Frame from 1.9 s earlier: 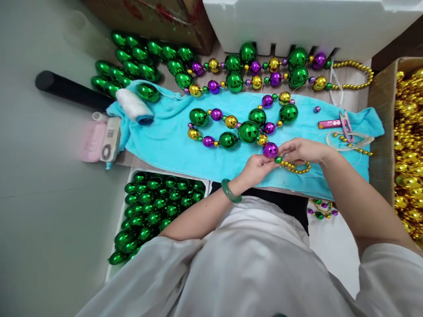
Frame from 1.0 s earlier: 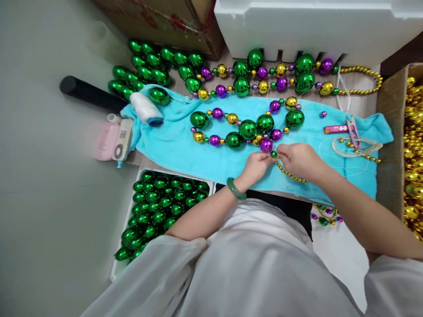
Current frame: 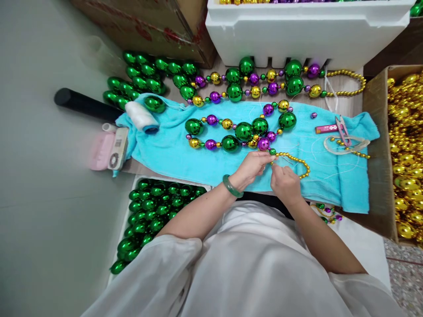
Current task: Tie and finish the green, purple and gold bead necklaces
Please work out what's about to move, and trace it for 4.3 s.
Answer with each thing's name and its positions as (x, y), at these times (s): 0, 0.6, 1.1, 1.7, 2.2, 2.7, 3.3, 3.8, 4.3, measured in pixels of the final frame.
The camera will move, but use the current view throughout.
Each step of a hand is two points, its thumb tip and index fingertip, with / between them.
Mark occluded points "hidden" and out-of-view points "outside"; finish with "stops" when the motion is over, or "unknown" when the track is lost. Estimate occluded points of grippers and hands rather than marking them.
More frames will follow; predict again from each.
green, purple and gold bead necklace: (246, 132) (246, 131) (244, 128) (244, 131) (245, 133) (248, 135) (258, 127) (248, 131) (247, 130)
thin white thread: (321, 160) (327, 155) (322, 153) (323, 155) (326, 162) (321, 162) (325, 163) stops
left hand: (280, 157)/(272, 163) (274, 157)/(274, 159) (270, 151)/(271, 158) (263, 158)/(265, 160) (265, 159)/(268, 163) (263, 161)/(265, 164) (263, 141)/(269, 139) (280, 147)/(279, 145) (277, 138)/(279, 142)
right hand: (274, 171)/(270, 170) (276, 163)/(262, 156) (266, 161)/(269, 159) (272, 149)/(274, 152) (279, 141)/(285, 145) (276, 141)/(282, 143) (274, 149)/(273, 150) (276, 139)/(277, 138) (287, 134)/(290, 126)

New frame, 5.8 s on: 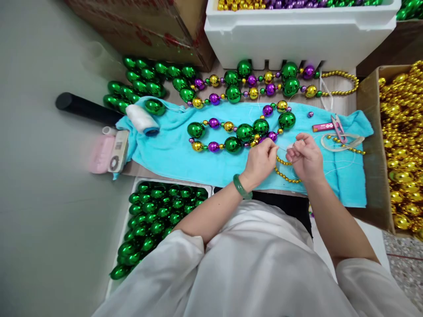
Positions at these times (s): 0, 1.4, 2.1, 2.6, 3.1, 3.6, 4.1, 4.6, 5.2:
green, purple and gold bead necklace: (248, 134) (253, 131) (256, 132) (254, 132) (255, 130) (253, 129) (254, 128) (253, 135) (251, 136)
thin white thread: (284, 150) (320, 162) (335, 160) (334, 159) (335, 158) (333, 159) (282, 136) (280, 143) (281, 141)
left hand: (276, 149)/(277, 154) (280, 142)/(280, 146) (277, 155)/(284, 150) (275, 157)/(282, 154) (280, 152)/(283, 151) (277, 134)/(278, 139) (271, 142)/(271, 147) (272, 158)/(275, 162) (278, 150)/(277, 157)
right hand: (295, 144)/(299, 139) (279, 164)/(274, 166) (283, 143)/(275, 138) (284, 142)/(272, 137) (281, 143)/(274, 139) (277, 144)/(275, 140) (299, 130)/(298, 134) (286, 128)/(291, 131) (282, 130)/(287, 133)

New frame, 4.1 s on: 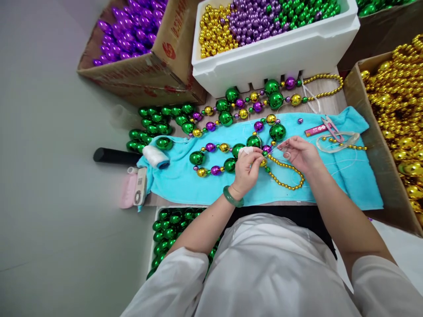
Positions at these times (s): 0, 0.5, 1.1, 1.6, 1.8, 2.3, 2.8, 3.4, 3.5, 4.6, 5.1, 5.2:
thin white thread: (272, 150) (273, 156) (273, 154) (278, 155) (279, 158) (274, 162) (275, 162) (318, 169) (318, 169) (309, 166) stops
left hand: (262, 158)/(265, 162) (267, 172)/(271, 175) (270, 164)/(272, 170) (272, 166)/(273, 172) (273, 167)/(274, 174) (264, 165)/(268, 167) (269, 167)/(271, 171) (273, 165)/(275, 165) (276, 167)/(276, 167) (269, 167)/(270, 170) stops
right hand: (287, 141)/(289, 144) (276, 140)/(281, 143) (273, 143)/(279, 145) (279, 144)/(283, 146) (282, 144)/(286, 147) (282, 163)/(283, 164) (280, 158)/(280, 161) (281, 163)/(282, 166) (279, 166)/(280, 169) (272, 181)/(270, 182) stops

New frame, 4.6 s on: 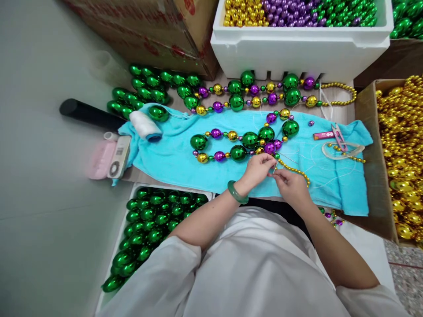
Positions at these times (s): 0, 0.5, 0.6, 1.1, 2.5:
right hand: (275, 176)/(272, 177) (272, 178)/(270, 177) (272, 178)/(269, 177) (275, 170)/(276, 171) (276, 168)/(272, 166)

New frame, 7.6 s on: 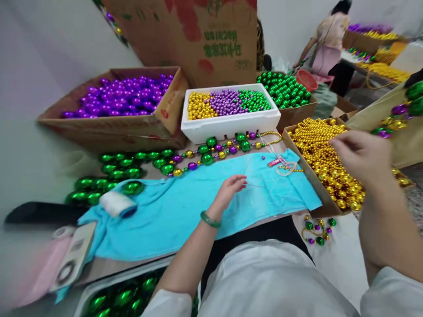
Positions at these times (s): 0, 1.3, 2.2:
thin white thread: (254, 180) (264, 188) (261, 187)
coil of white cord: (286, 169) (305, 150) (291, 165)
left hand: (246, 179)/(247, 179) (245, 189)/(248, 190) (227, 189)/(228, 189)
right hand: (332, 144)/(331, 145) (312, 141)/(311, 141) (294, 162)/(294, 163)

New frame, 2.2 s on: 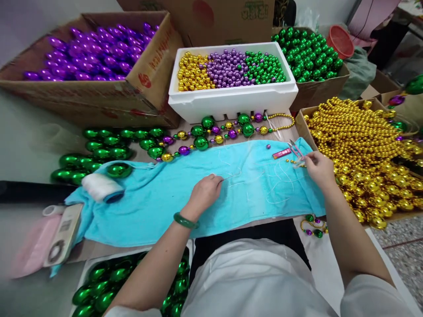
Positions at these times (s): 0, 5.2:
right hand: (305, 159)/(304, 159) (414, 76)/(389, 89)

